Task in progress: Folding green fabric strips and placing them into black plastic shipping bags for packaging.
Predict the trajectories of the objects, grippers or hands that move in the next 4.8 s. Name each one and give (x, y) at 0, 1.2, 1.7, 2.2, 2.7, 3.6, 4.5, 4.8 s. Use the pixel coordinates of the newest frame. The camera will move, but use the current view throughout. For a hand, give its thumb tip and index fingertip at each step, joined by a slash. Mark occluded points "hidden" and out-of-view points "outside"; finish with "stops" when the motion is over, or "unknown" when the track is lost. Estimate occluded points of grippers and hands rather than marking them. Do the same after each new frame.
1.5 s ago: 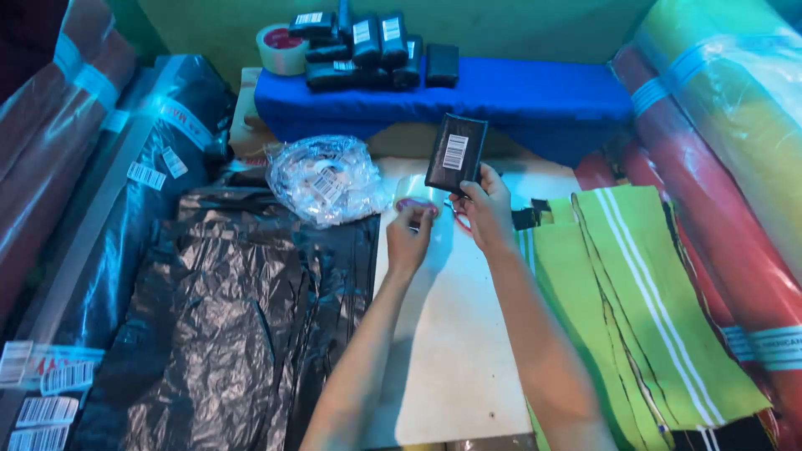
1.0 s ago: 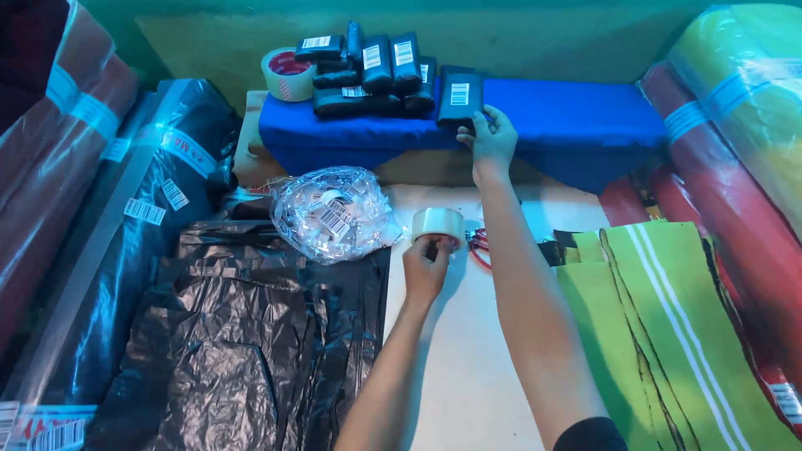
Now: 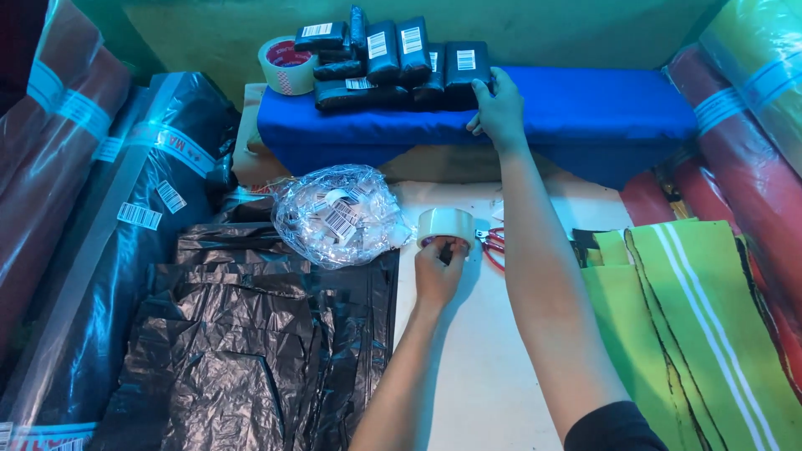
clear tape roll with red core: (446, 231) (452, 245) (456, 253) stops
green fabric strip with white stripes: (617, 345) (617, 345) (617, 345) (617, 345) (617, 345) (634, 382) (557, 370) (557, 371)
left hand: (461, 245)/(460, 241) (462, 251)/(458, 257) (452, 285)/(453, 286) (440, 291)/(442, 292) (425, 285)/(428, 283) (442, 291)/(442, 288) (432, 278)/(436, 261) (441, 286)/(435, 263)
right hand: (477, 81)/(476, 72) (506, 177)/(508, 160) (468, 273)/(466, 263) (451, 287)/(446, 283) (447, 290)/(447, 289) (562, 281)/(572, 261) (443, 304)/(440, 292) (458, 303)/(451, 290)

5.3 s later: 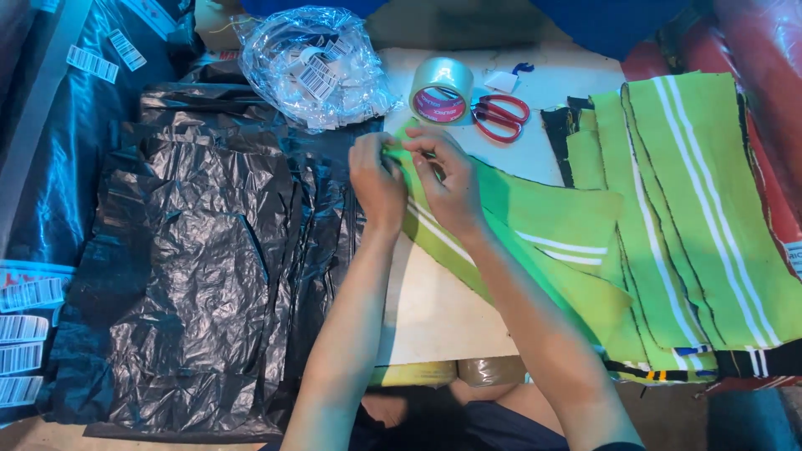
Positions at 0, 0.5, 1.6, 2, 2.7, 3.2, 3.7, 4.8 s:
green fabric strip with white stripes: (508, 232) (461, 224) (445, 200) (441, 197) (456, 205) (445, 203) stops
crinkled black plastic sheets: (194, 263) (194, 263) (194, 263) (194, 263) (194, 263) (187, 259) (202, 210) (204, 227)
left hand: (380, 157)/(394, 144) (510, 268)/(508, 216) (428, 162)/(424, 153) (433, 147)/(434, 145) (433, 162)/(429, 149) (448, 148)/(442, 147) (445, 148)/(440, 150) (455, 167)/(451, 149)
right hand: (417, 152)/(406, 144) (544, 107)/(534, 98) (494, 134)/(490, 129) (445, 173)/(459, 170) (327, 185)/(330, 156) (265, 162)/(273, 150) (279, 113)/(295, 104) (521, 99)/(514, 104)

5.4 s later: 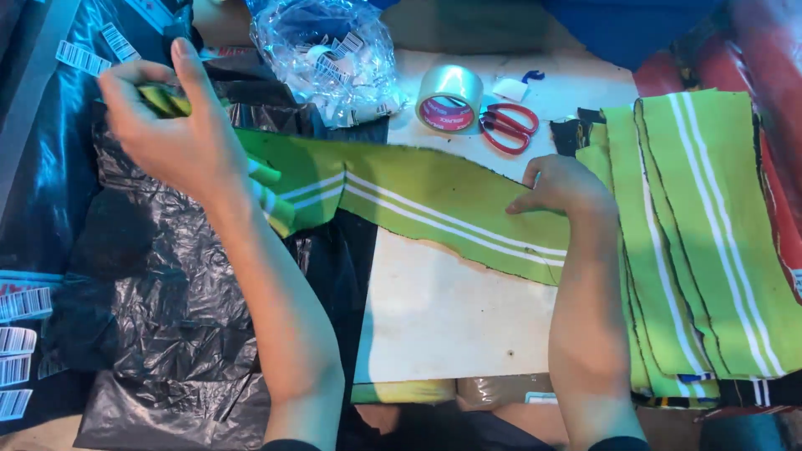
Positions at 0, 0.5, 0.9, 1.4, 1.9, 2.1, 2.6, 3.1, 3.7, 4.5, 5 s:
green fabric strip with white stripes: (388, 190) (384, 183) (377, 186) (373, 173) (365, 176) (357, 177) stops
left hand: (178, 53)/(169, 78) (440, 186)/(432, 172) (365, 208)/(357, 182) (496, 201)/(481, 154) (495, 215)/(484, 168) (491, 193)/(475, 180) (474, 181)/(457, 177) (462, 185)/(451, 178) (465, 186)/(468, 160) (477, 200)/(475, 161) (477, 206)/(476, 161)
right hand: (508, 213)/(528, 189) (512, 175)/(509, 153) (538, 196)/(545, 177) (571, 139)/(574, 124) (527, 173)/(537, 128) (479, 167)/(489, 129) (494, 158)/(501, 146) (494, 163)/(503, 145) (490, 173)/(491, 155) (515, 161)/(520, 167) (469, 163)/(484, 141)

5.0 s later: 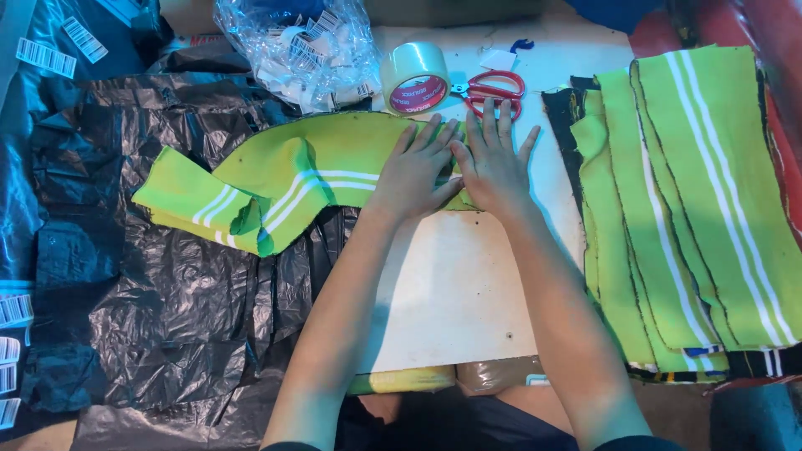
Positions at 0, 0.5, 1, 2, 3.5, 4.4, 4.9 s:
green fabric strip with white stripes: (336, 163) (339, 161) (349, 160) (343, 161) (323, 165) (318, 171) (318, 170)
left hand: (466, 183)/(462, 137) (470, 182)/(463, 136) (482, 185)/(475, 144) (479, 191)/(468, 154) (420, 128)/(423, 121) (400, 121)/(414, 113) (413, 130)/(420, 122)
right hand: (453, 139)/(469, 114) (496, 121)/(504, 120) (507, 136)/(523, 139) (487, 121)/(484, 108) (439, 143)/(433, 121) (412, 172)/(420, 132) (415, 170)/(424, 131)

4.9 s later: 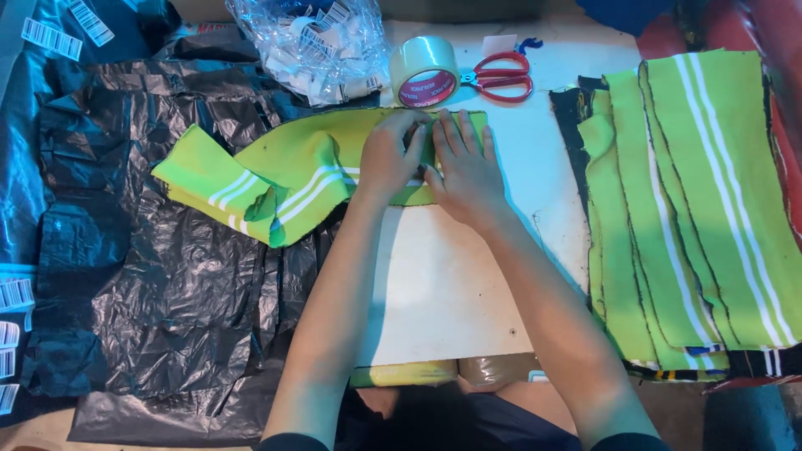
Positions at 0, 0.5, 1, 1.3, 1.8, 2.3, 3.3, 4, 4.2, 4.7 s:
green fabric strip with white stripes: (326, 163) (327, 161) (330, 159) (332, 156) (360, 165) (350, 165) (341, 171) (335, 171) stops
left hand: (423, 126)/(430, 118) (434, 138)/(438, 122) (443, 152)/(443, 136) (444, 151)/(444, 136) (478, 179)/(476, 142) (477, 194)/(470, 109) (444, 178)/(468, 134) (409, 123)/(425, 110) (407, 120)/(421, 104) (398, 117)/(406, 94)
right hand: (422, 166)/(432, 128) (460, 130)/(466, 105) (465, 138)/(494, 146) (469, 142)/(497, 127) (502, 129)/(511, 114) (479, 129)/(485, 109) (482, 121)/(471, 117) (436, 146)/(446, 108) (423, 158)/(427, 123) (420, 153)/(419, 120)

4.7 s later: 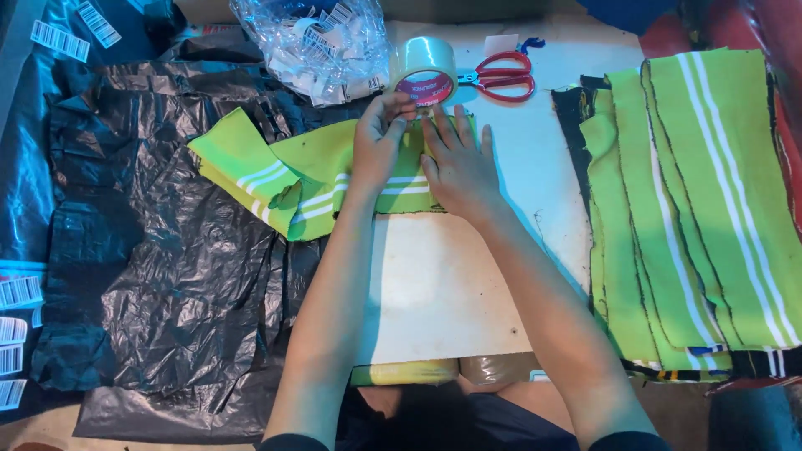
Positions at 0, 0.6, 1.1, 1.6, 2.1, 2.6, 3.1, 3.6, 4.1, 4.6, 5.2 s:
green fabric strip with white stripes: (332, 169) (341, 165) (341, 166) (341, 164) (342, 167) (343, 168) (339, 167) (353, 169) (366, 168) stops
left hand: (400, 117)/(408, 94) (431, 143)/(440, 122) (433, 141)/(447, 128) (437, 142)/(450, 133) (436, 130)/(441, 124) (435, 140)/(443, 132) (435, 143)/(444, 137) (457, 160)/(451, 137) (473, 193)/(467, 141) (470, 184)/(466, 143) (470, 184)/(466, 144)
right hand: (422, 153)/(420, 120) (490, 117)/(486, 111) (466, 127)/(481, 141) (465, 130)/(481, 138) (461, 129)/(481, 138) (465, 133)/(483, 141) (458, 141)/(479, 146) (469, 135)/(491, 142) (493, 131)/(508, 134) (491, 131)/(507, 116) (489, 130)/(502, 112)

